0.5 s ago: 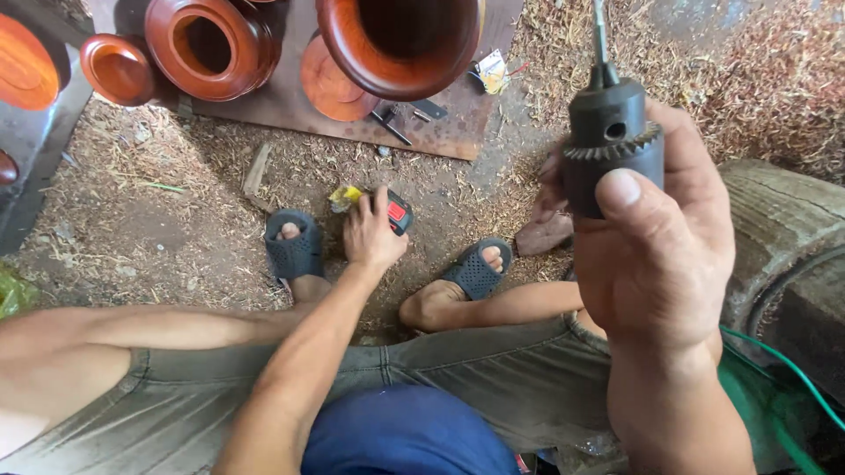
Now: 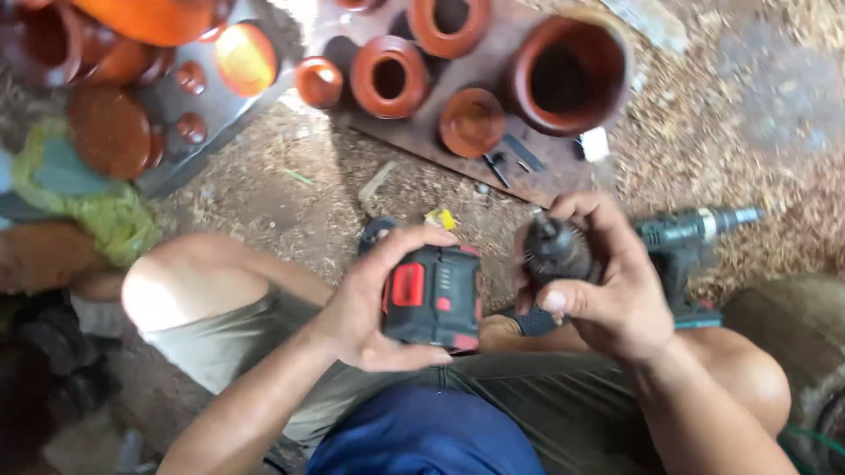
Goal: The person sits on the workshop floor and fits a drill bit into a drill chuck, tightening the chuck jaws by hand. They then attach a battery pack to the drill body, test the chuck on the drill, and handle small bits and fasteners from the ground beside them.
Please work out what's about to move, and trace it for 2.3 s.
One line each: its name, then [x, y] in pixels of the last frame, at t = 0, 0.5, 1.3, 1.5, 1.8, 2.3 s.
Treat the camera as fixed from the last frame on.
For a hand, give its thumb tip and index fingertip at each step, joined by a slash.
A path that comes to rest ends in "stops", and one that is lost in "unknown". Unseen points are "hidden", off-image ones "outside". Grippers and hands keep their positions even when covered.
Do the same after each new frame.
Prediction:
black and red battery pack: [432, 300] [291, 398] [255, 461] [280, 441] [278, 445] [274, 451]
metal drill chuck with bit: [556, 251] [375, 361] [322, 474] [352, 443] [424, 419] outside
left hand: [441, 364]/[449, 243] outside/[316, 331] outside/[234, 428] [306, 463]/[253, 402] [296, 462]/[258, 403] [296, 469]/[255, 413]
right hand: [542, 296]/[556, 222] [361, 446]/[364, 332] outside/[307, 456] outside/[346, 418] [423, 448]/[432, 386] outside

